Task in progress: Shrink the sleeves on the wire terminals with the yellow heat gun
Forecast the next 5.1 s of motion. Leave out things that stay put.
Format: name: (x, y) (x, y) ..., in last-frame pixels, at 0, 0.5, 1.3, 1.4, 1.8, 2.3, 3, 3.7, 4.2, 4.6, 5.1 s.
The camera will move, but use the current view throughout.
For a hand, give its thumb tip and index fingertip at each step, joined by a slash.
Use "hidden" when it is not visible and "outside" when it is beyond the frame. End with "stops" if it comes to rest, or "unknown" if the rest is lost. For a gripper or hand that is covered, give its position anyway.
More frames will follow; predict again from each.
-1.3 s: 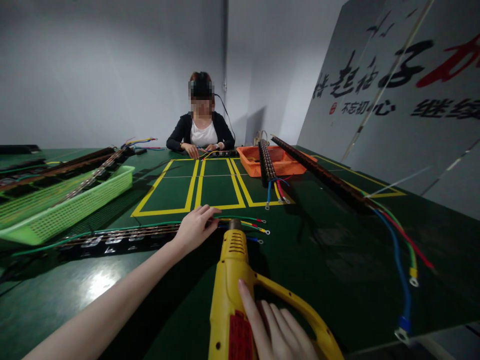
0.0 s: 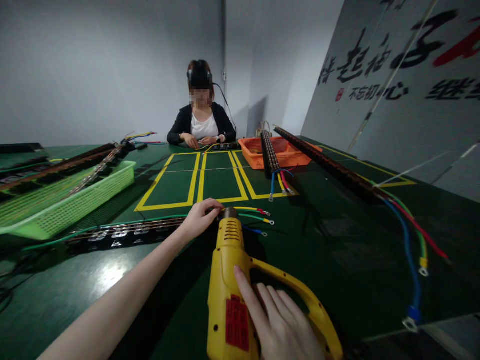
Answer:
yellow heat gun: (232, 282) (264, 283) (222, 275) (222, 277) (227, 281) (262, 273) (237, 278) (226, 285) (257, 277) (269, 279) (224, 283)
right hand: (247, 336)/(244, 266) (262, 345)/(278, 271) outside/(229, 258) outside/(231, 258) (220, 357)/(233, 264) (255, 356)/(274, 261) outside/(252, 260) (241, 341)/(234, 268) outside/(272, 265) (260, 349)/(287, 269) outside/(235, 268)

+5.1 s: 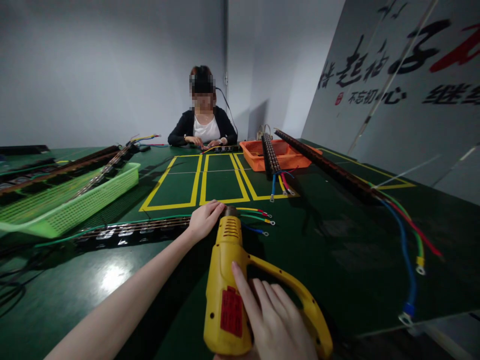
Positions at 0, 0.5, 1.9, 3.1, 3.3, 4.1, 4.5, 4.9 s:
yellow heat gun: (228, 278) (239, 279) (270, 278) (227, 278) (242, 272) (245, 263) (230, 265) (242, 265)
right hand: (214, 359)/(238, 264) (243, 350)/(251, 264) (259, 339)/(284, 267) outside/(236, 264) (230, 356)/(253, 261) (230, 329)/(257, 250) (212, 340)/(242, 251) (228, 343)/(252, 254)

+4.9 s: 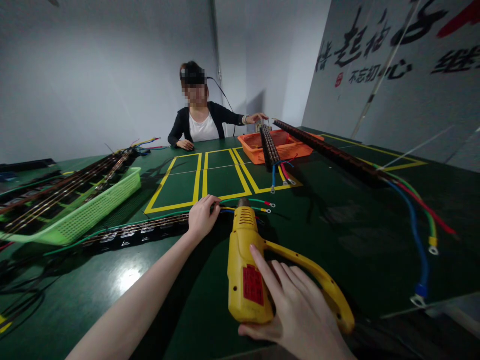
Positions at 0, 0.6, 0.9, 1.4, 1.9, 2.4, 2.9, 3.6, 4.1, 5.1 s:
yellow heat gun: (247, 258) (268, 255) (243, 257) (237, 258) (268, 255) (290, 255) (292, 255) (277, 269) (258, 269) (258, 270)
left hand: (217, 205)/(221, 203) (218, 204)/(221, 203) (218, 205)/(221, 204) (218, 204)/(221, 204) (224, 201)/(223, 206) (242, 205)/(240, 211) (244, 207)/(239, 210) (240, 206)/(241, 205) (239, 205)/(241, 205) (240, 192)/(239, 204)
right hand: (238, 334)/(256, 246) (262, 320)/(280, 245) (232, 327)/(254, 244) (223, 333)/(246, 246) (259, 324)/(277, 246) (282, 322)/(302, 252) (286, 319)/(304, 252) (297, 320)/(287, 265) (284, 327)/(263, 263) (252, 349)/(272, 258)

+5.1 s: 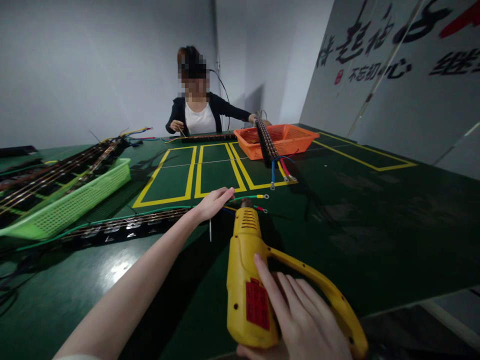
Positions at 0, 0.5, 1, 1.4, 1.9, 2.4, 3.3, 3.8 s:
yellow heat gun: (249, 270) (234, 267) (256, 265) (264, 264) (233, 266) (238, 265) (250, 259) (257, 275)
black busbar strip with colored wires: (143, 224) (142, 224) (141, 223) (141, 223) (142, 222) (146, 222) (138, 172) (93, 78)
left hand: (234, 188)/(233, 200) (231, 184)/(235, 201) (232, 187)/(234, 200) (232, 186)/(235, 199) (231, 185)/(236, 200) (173, 225)/(176, 206) (176, 176)/(183, 161) (163, 122)/(210, 112)
right hand: (240, 350)/(264, 257) (222, 354)/(244, 254) (249, 341)/(270, 255) (255, 335)/(279, 255) (220, 352)/(245, 251) (262, 297)/(242, 254) (250, 299)/(257, 245) (312, 195)/(352, 126)

